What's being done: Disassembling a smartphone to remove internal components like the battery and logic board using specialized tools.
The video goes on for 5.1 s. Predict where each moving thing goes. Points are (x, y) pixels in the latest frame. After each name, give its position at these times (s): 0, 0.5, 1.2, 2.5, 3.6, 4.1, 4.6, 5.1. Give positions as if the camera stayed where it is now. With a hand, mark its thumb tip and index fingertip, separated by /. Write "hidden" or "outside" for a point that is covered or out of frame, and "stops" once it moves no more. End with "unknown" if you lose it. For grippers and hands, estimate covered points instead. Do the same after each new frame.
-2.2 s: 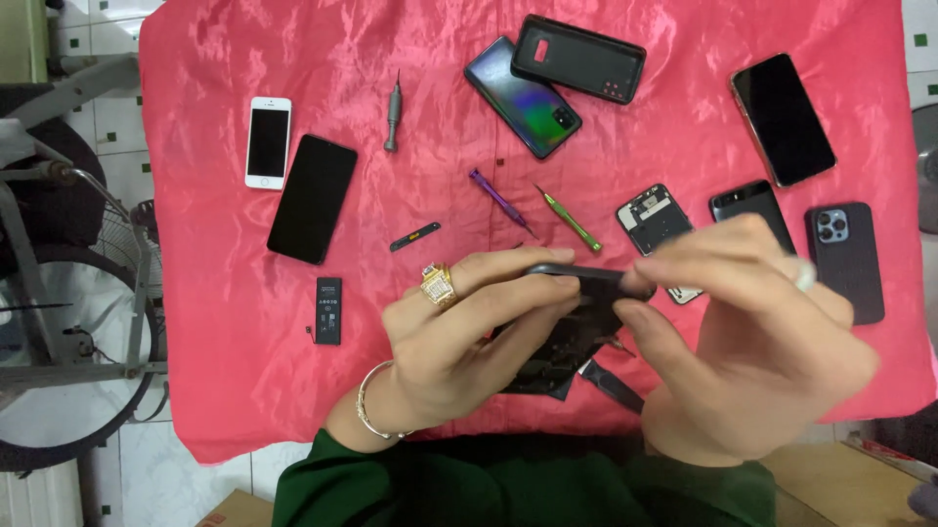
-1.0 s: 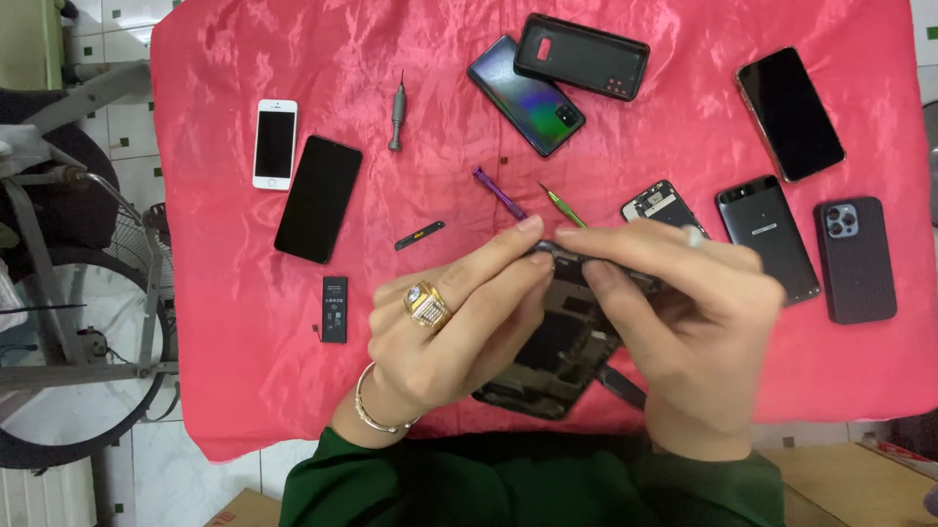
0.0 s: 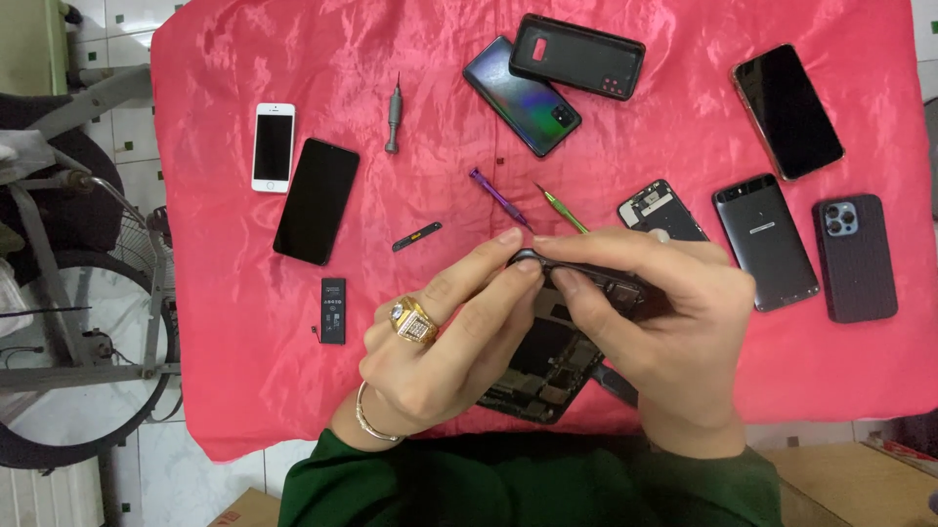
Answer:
opened black smartphone chassis: (554, 340) (541, 353) (545, 360) (537, 381) (556, 361) (556, 360) (553, 356) (545, 354)
left hand: (532, 279)/(528, 269) (521, 282)/(516, 277) (530, 290)/(520, 285) (506, 298)/(506, 278) (540, 326)/(537, 277) (541, 325)/(539, 286) (533, 310)/(535, 280) (533, 328)/(534, 296)
right hand: (557, 261)/(546, 246) (549, 271)/(539, 256) (554, 278)/(549, 259) (552, 282)/(547, 259) (571, 272)/(581, 278) (572, 277)/(582, 292) (559, 286)/(577, 280) (542, 303)/(567, 304)

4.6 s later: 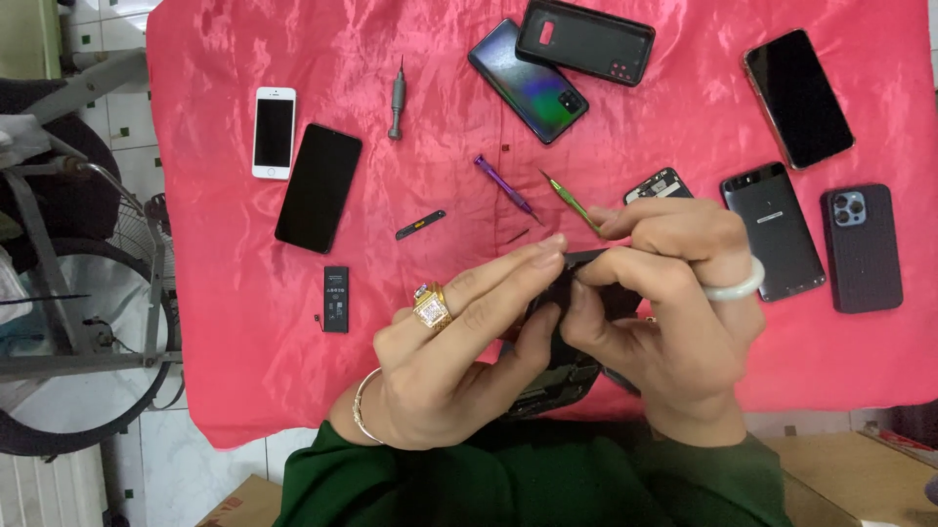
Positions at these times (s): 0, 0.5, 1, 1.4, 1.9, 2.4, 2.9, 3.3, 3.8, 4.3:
opened black smartphone chassis: (567, 340) (560, 337) (557, 344) (560, 349) (562, 352) (563, 353) (562, 355) (561, 356) (561, 358) (570, 365)
left hand: (546, 293)/(550, 262) (548, 311)/(550, 278) (547, 330)/(549, 291) (554, 334)/(550, 301) (550, 342)/(553, 310) (553, 339)/(550, 314) (554, 346)/(550, 314) (553, 342)/(552, 317) (553, 342)/(550, 310) (549, 337)/(546, 306)
right hand: (574, 269)/(591, 263) (556, 286)/(580, 288) (563, 295)/(590, 292) (560, 306)/(586, 301) (561, 299)/(592, 298) (556, 307)/(582, 308) (564, 289)/(583, 308) (556, 315)/(577, 310) (567, 299)/(586, 303) (577, 296)/(601, 295)

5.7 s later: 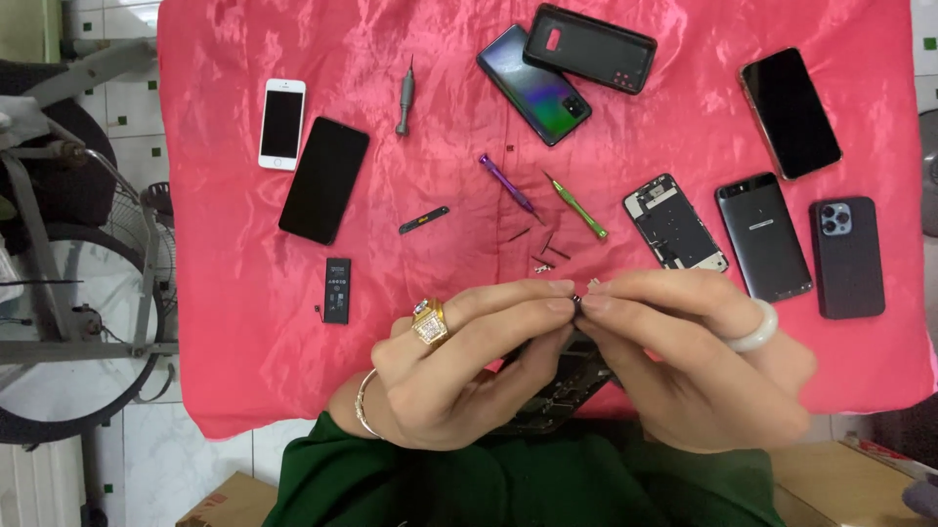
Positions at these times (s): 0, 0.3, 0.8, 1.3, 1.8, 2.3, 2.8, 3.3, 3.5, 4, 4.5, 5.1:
opened black smartphone chassis: (564, 373) (565, 374) (585, 375) (590, 373) (588, 368) (577, 317) (583, 293) (583, 281) (588, 286) (569, 304) (570, 315) (570, 320)
left hand: (567, 321)/(561, 307) (570, 321)/(564, 307) (568, 310)/(571, 292) (575, 302)/(572, 284) (575, 302)/(573, 284) (569, 241)/(568, 211) (571, 276)/(566, 267) (559, 255)/(559, 263) (574, 256)/(570, 260) (525, 229)/(510, 243) (547, 252)/(525, 256) (557, 275)/(535, 270)
right hand: (585, 322)/(592, 301) (588, 320)/(587, 302) (594, 296)/(612, 292) (603, 299)/(621, 290) (598, 288)/(616, 289) (576, 219)/(604, 222) (592, 205)/(614, 207) (592, 202)/(617, 204) (597, 200)/(620, 202) (589, 217)/(610, 207) (585, 232)/(609, 221) (584, 242)/(607, 232)

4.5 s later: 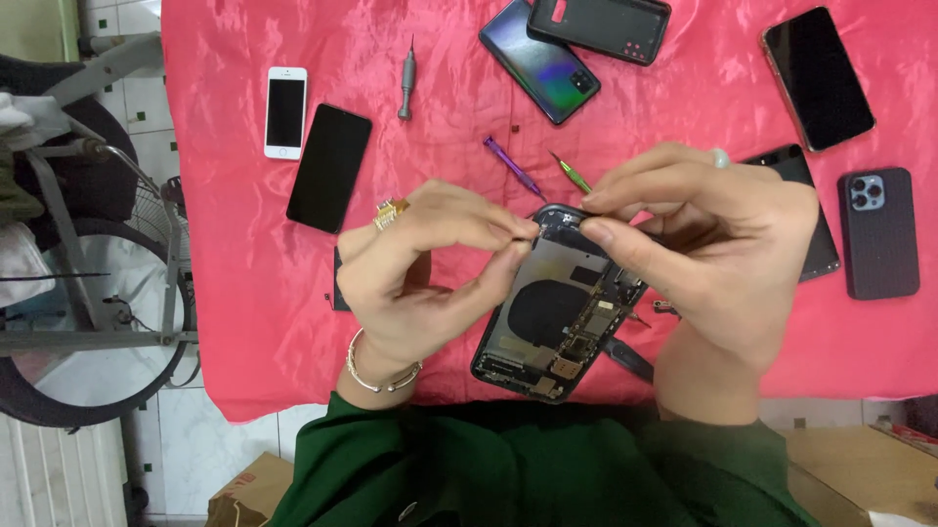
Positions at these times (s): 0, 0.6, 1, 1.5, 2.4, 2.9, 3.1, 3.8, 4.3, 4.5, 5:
opened black smartphone chassis: (561, 303) (560, 309) (558, 314) (560, 320) (564, 325) (561, 327) (562, 319) (553, 306) (552, 292) (551, 283) (548, 282)
left hand: (532, 239)/(505, 244) (541, 263)/(514, 259) (544, 268)/(511, 259) (549, 281)/(517, 256) (553, 265)/(534, 255) (549, 262)/(530, 252) (541, 259)/(522, 249) (530, 259)/(510, 239) (535, 268)/(526, 252) (527, 266)/(529, 249) (533, 263)/(510, 223)
right hand: (577, 216)/(600, 204) (575, 227)/(598, 216) (572, 237)/(595, 221) (572, 242)/(596, 225) (575, 246)/(598, 230) (569, 261)/(592, 240) (567, 258)/(589, 238) (558, 249)/(561, 249) (546, 252)/(564, 251) (549, 246)/(561, 251) (555, 271)/(577, 276)

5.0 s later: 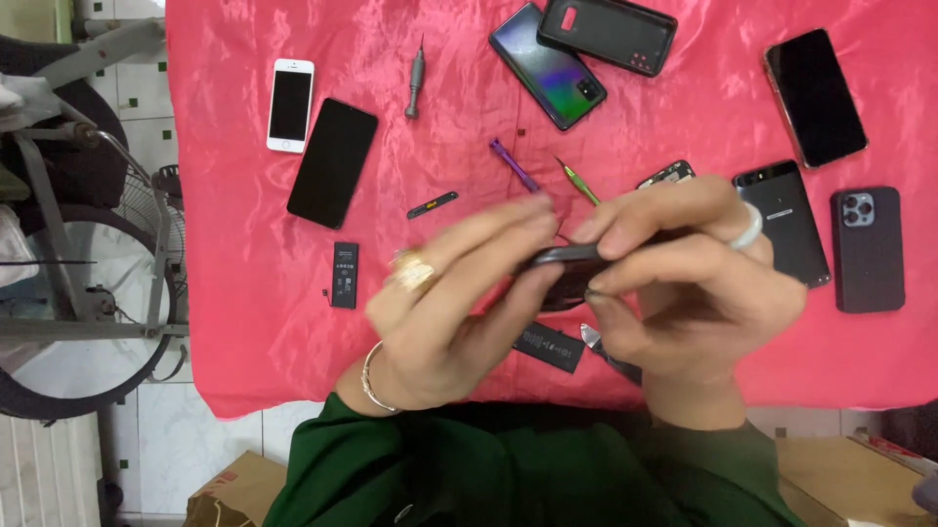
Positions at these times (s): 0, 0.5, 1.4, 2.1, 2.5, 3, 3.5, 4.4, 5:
opened black smartphone chassis: (572, 281) (605, 304) (591, 303) (577, 316) (590, 302) (604, 278) (577, 284) (561, 401) (582, 379)
tiny metal phone component: hidden hidden (627, 346) (582, 301) (590, 291) (603, 316) (613, 368) (678, 363) (704, 384)
left hand: (557, 262)/(540, 221) (560, 280)/(561, 271) (526, 280)/(523, 271) (544, 296)/(538, 271) (573, 315)/(559, 268) (583, 325)/(559, 274) (547, 304)/(524, 268) (594, 353)/(614, 337) (653, 394)/(678, 379)
right hand: (579, 271)/(600, 276) (629, 294)/(624, 313) (657, 298)/(633, 327) (586, 286)/(595, 285) (593, 277)/(609, 266) (606, 309)/(612, 295) (620, 362)/(610, 354) (687, 366)/(671, 354) (709, 381)/(691, 377)

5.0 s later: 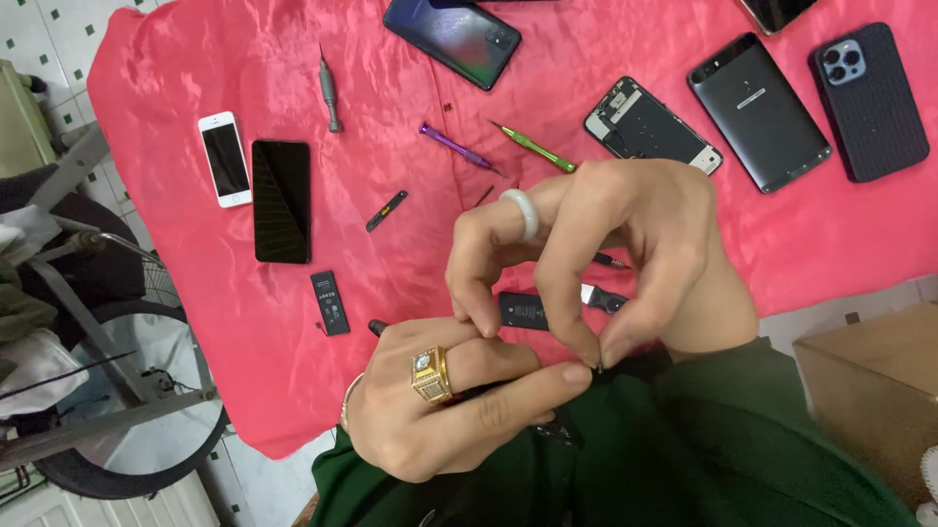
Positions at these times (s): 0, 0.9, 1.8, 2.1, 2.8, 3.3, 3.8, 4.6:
opened black smartphone chassis: (476, 392) (472, 395) (470, 399) (471, 400) (473, 403) (488, 413) (486, 298) (464, 261)
tiny metal phone component: (598, 367) (586, 372) (580, 381) (581, 381) (583, 384) (574, 368) (503, 238) (451, 259)
left hand: (563, 384)/(576, 365) (550, 396)/(570, 377) (545, 397)/(566, 384) (546, 400)/(567, 387) (554, 405)/(567, 388) (554, 379)/(556, 370) (435, 272)/(431, 239) (459, 263)/(417, 246)
right hand: (601, 363)/(586, 361) (578, 368)/(571, 367) (576, 375)/(570, 377) (575, 383)/(566, 376) (577, 379)/(571, 381) (569, 362)/(562, 362) (509, 221)/(521, 217) (457, 247)/(470, 236)

